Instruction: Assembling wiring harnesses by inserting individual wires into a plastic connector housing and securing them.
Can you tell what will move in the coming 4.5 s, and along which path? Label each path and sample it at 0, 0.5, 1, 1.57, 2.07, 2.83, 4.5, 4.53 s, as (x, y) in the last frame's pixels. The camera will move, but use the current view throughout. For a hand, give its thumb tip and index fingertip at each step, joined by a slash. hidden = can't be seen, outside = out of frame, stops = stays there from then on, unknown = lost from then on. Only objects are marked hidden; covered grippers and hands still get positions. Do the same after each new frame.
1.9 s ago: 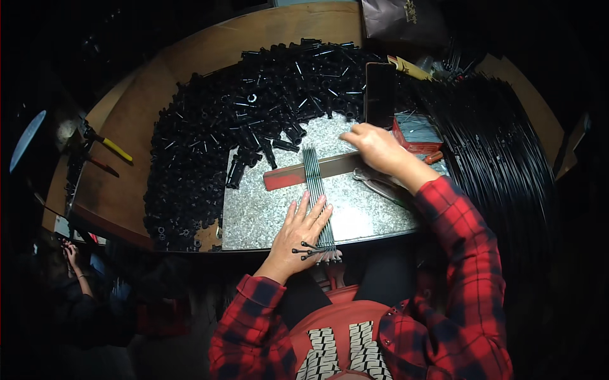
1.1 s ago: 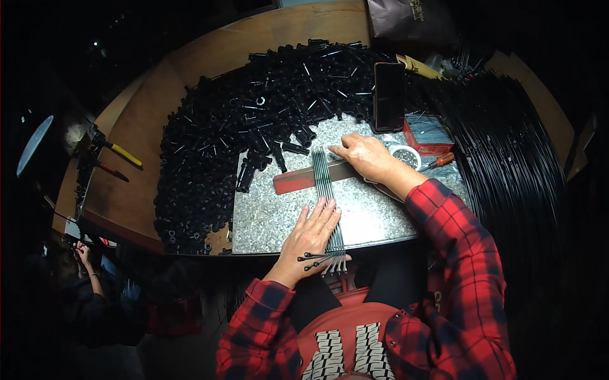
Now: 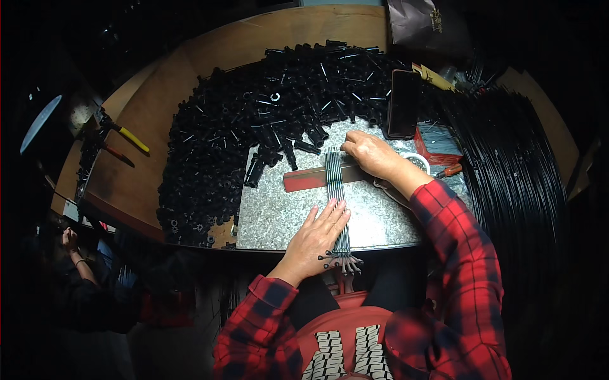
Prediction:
right hand: (353, 152)/(352, 150) (435, 133)/(431, 131) (455, 141)/(455, 141) (371, 150)/(364, 146) (369, 153)/(366, 149) (367, 152)/(361, 148) (364, 151)/(357, 146) (364, 151)/(356, 146)

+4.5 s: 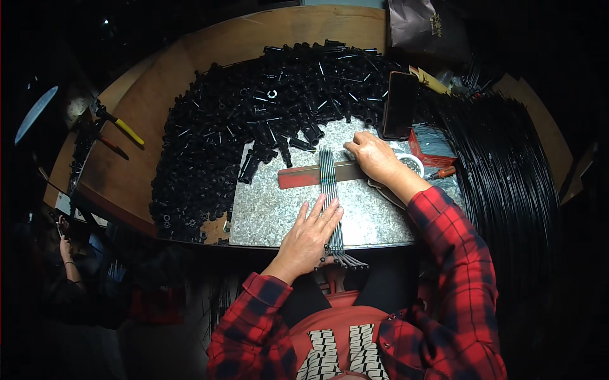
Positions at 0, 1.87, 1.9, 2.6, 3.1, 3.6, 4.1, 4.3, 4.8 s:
bundle of thin black metal ribs: (331, 205) (331, 204) (331, 204) (329, 209) (327, 216) (332, 232) (330, 232) (331, 233) (332, 228)
short thin silver wire: hidden hidden hidden hidden hidden hidden (355, 301) (340, 312) (334, 285)
right hand: (357, 151)/(349, 146) (347, 151)/(339, 145) (347, 151)/(339, 144) (443, 143)/(443, 142) (444, 143)/(442, 140) (415, 194)/(404, 185) (383, 297)/(375, 294) (359, 310)/(355, 300) (354, 285)/(350, 276)

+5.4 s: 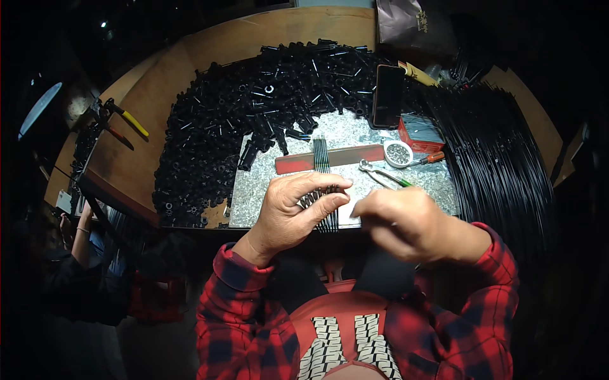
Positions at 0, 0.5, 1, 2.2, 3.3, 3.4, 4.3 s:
bundle of thin black metal ribs: (324, 195) (322, 197) (325, 200) (320, 209) (337, 207) (321, 196) (395, 163)
short thin silver wire: (338, 223) (348, 187) (379, 176) (332, 212) hidden hidden hidden
left hand: (341, 198)/(346, 183) (339, 204)/(344, 187) (352, 213)/(359, 192) (362, 238)/(359, 212) (354, 192)/(350, 191) (321, 165)/(327, 171) (347, 247)/(356, 247)
right hand: (373, 222)/(357, 212) (388, 196)/(361, 183) (403, 183)/(394, 174) (373, 215)/(354, 198) unknown

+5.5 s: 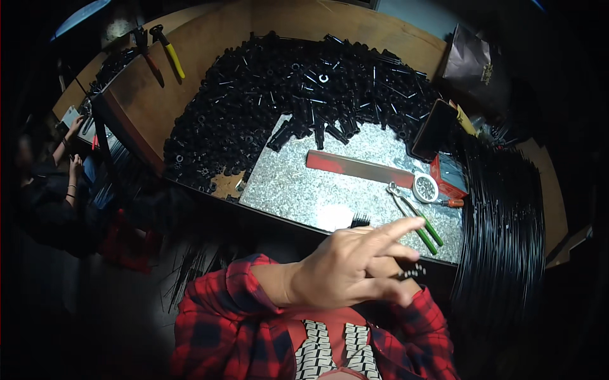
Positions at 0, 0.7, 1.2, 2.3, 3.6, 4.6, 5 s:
bundle of thin black metal ribs: (360, 237) (348, 251) (347, 256) (343, 258) (339, 258) (340, 262) (336, 264)
black plastic notched cap with stem: hidden hidden (331, 183) (341, 204) (337, 208) (337, 212) (331, 211)
left hand: (407, 289)/(418, 220) (245, 125)/(242, 119) (330, 182)/(332, 170) (336, 200)/(344, 188) (338, 219)/(341, 205) (333, 222)/(338, 212) (322, 215)/(336, 213)
right hand: (340, 242)/(336, 240) (352, 230)/(344, 241) (348, 233)/(343, 241) (343, 232)/(337, 241) (335, 236)/(331, 236) (335, 238)/(342, 248) (331, 238)/(340, 251)

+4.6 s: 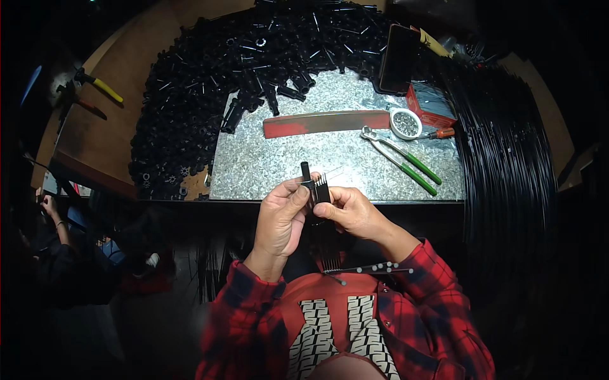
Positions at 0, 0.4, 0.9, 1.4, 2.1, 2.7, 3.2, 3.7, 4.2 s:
black plastic notched cap with stem: (307, 178) (301, 178) (300, 180) (309, 176) (315, 172) (316, 174) (328, 177) hidden hidden
black plastic runner sleeve: (290, 93) (290, 93) (290, 93) (290, 93) (290, 93) (311, 104) (328, 153) (320, 156) (319, 158)
left hand: (304, 190)/(309, 177) (290, 187)/(307, 178) (286, 186)/(307, 178) (296, 184)/(318, 175) (304, 181)/(327, 168) (305, 181)/(329, 168) (315, 183)/(340, 177) (320, 186)/(345, 182) (316, 184)/(344, 185)
right hand: (314, 206)/(326, 215) (310, 208)/(325, 218) (313, 206)/(316, 219) (318, 203)/(323, 212) (325, 104)/(329, 101) (319, 112)/(318, 97) (335, 167)/(329, 143) (316, 160)/(312, 132) (310, 163)/(313, 140)

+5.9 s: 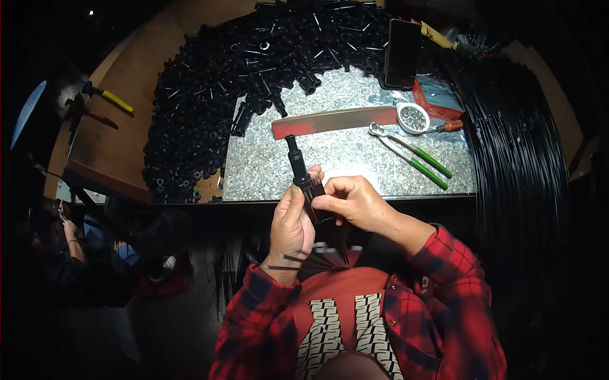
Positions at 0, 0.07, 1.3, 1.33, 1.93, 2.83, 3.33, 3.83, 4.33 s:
bundle of thin black metal ribs: (325, 231) (324, 232) (320, 232) (320, 232) (325, 226) (319, 226) (255, 215) (240, 222) (244, 239)
black plastic runner sleeve: (297, 161) (294, 162) (289, 159) (289, 159) (287, 162) (280, 161) (242, 170) (222, 184) (227, 201)
left hand: (293, 186)/(314, 171) (291, 187)/(311, 172) (293, 187)/(304, 169) (293, 188)/(304, 169) (298, 189)/(316, 172) (292, 184)/(310, 164) (251, 195)/(245, 179) (245, 197)/(229, 190) (239, 224)/(235, 198)
right hand: (314, 201)/(326, 208) (312, 202)/(325, 209) (311, 200)/(324, 208) (312, 200)/(324, 208) (314, 197)/(324, 209) (305, 200)/(319, 206) (261, 196)/(278, 198) (251, 217)/(273, 213) (259, 230)/(274, 222)

